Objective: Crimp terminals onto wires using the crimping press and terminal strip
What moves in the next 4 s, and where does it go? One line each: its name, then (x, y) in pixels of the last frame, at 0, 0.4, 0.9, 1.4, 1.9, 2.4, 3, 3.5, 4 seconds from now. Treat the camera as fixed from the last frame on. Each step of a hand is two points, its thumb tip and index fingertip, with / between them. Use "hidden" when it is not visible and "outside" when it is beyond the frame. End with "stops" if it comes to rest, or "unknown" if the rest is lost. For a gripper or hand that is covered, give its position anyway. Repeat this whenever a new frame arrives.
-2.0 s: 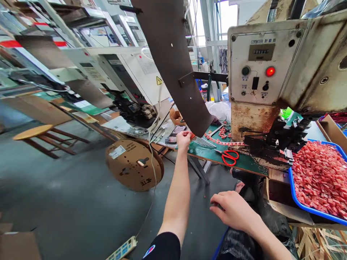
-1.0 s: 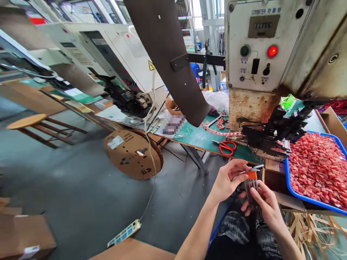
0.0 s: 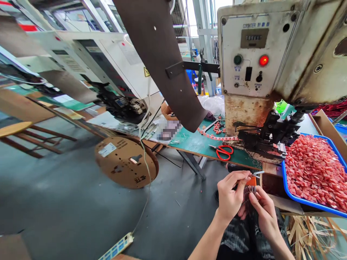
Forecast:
hex key set in orange holder: (251, 186) (226, 193) (215, 191) (190, 143) (195, 140) stops
long silver hex key: hidden (207, 168) (189, 177) (188, 183) (231, 166) (249, 178) (246, 150) (245, 152) (243, 152)
left hand: (247, 177)/(252, 180) (201, 156)/(199, 157) (165, 158)/(161, 164) (170, 168)/(163, 175) (229, 156)/(223, 160) (246, 150)/(241, 154) (244, 146)/(243, 142) (249, 143)/(244, 145) (242, 142)/(240, 148)
right hand: (248, 193)/(244, 198) (226, 199)/(225, 205) (217, 196)/(210, 195) (197, 143)/(190, 138) (235, 182)/(229, 185) (251, 182)/(242, 192) (242, 152)/(243, 158) (241, 155)/(242, 159) (240, 155)/(240, 160)

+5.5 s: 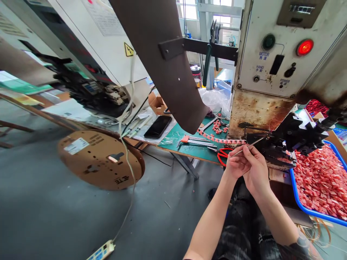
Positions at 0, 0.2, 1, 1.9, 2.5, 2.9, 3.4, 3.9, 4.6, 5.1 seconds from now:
hex key set in orange holder: (194, 142) (194, 142) (194, 142) (191, 140) (190, 138) (170, 136) (173, 207) (263, 193) (259, 196) (206, 172)
long silver hex key: (248, 147) (252, 147) (249, 161) (222, 146) (227, 151) stops
thin silver hex key: hidden hidden hidden hidden hidden hidden hidden hidden (279, 200) (287, 177)
right hand: (243, 146)/(242, 151) (246, 149)/(244, 152) (248, 164)/(243, 170) (232, 155)/(229, 149) (270, 238)/(265, 238) (271, 234)/(265, 235) (251, 234)/(245, 235) (271, 199)/(265, 189) (280, 192)/(278, 193) (302, 185)/(296, 181)

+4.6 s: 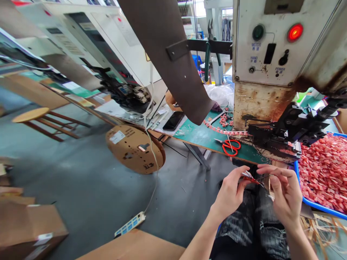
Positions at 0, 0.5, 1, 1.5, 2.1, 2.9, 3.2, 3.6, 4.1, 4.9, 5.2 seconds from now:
hex key set in orange holder: (253, 181) (207, 157) (194, 128) (201, 129) stops
thin silver hex key: (269, 185) (280, 164) (262, 179) (257, 151) (256, 140) (268, 141) (270, 140) (273, 139) (250, 139) (247, 138) (247, 138)
left hand: (245, 180)/(250, 171) (208, 151)/(197, 148) (193, 122)/(188, 120) (228, 148)/(228, 151) (254, 143)/(251, 136) (248, 147)/(249, 149) (249, 155)/(250, 158) (240, 156)/(240, 160) (237, 158)/(239, 161) (235, 158)/(237, 162) (234, 158)/(236, 163)
right hand: (271, 177)/(269, 179) (293, 172)/(289, 169) (263, 173)/(257, 172) (258, 158)/(253, 158) (256, 144)/(253, 147) (273, 147)/(268, 151) (275, 146)/(270, 149) (273, 148)/(268, 152) (248, 143)/(248, 148) (245, 139)/(247, 146) (243, 139)/(246, 147)

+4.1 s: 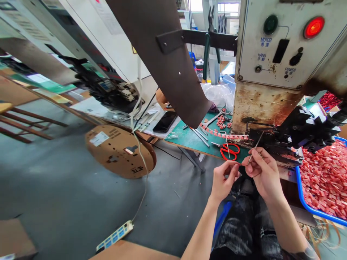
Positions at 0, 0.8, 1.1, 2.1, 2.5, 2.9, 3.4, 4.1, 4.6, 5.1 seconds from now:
long silver hex key: (228, 146) (228, 146) (228, 146) (228, 146) (228, 146) (228, 146) (228, 145) (224, 185) (256, 154) (256, 146)
thin silver hex key: (256, 147) (252, 145) (252, 145) (274, 152) (246, 158) (244, 153) (242, 157) (243, 153) stops
left hand: (239, 165)/(240, 168) (237, 166)/(238, 169) (236, 166)/(237, 170) (241, 169)/(242, 173) (230, 164)/(232, 167) (194, 137)/(198, 135) (232, 153)/(229, 158) (216, 205)/(211, 218) (247, 195)/(246, 202) (250, 197)/(246, 206)
right hand: (253, 151)/(252, 156) (249, 147)/(250, 153) (248, 147)/(250, 154) (275, 153)/(272, 158) (251, 170)/(249, 174) (252, 159)/(250, 158) (246, 163)/(243, 163) (224, 187)/(214, 191) (256, 149)/(251, 157) (256, 141)/(250, 151)

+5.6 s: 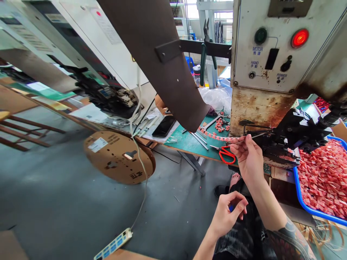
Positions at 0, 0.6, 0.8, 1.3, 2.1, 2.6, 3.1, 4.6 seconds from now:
long silver hex key: (246, 140) (255, 154) (261, 155) (267, 155) (276, 158) (278, 162) (276, 165) (274, 164)
left hand: (249, 199)/(246, 208) (247, 169)/(246, 169) (263, 159)/(258, 149) (274, 160)/(264, 157) (261, 150)/(261, 153) (260, 147)/(261, 147) (261, 143)/(263, 143) (261, 144)/(262, 142)
right hand: (249, 132)/(240, 141) (256, 148)/(251, 154) (261, 156)/(256, 158) (267, 159)/(260, 159) (281, 165)/(273, 162) (280, 168)/(275, 162) (278, 173)/(276, 165) (275, 177)/(275, 172)

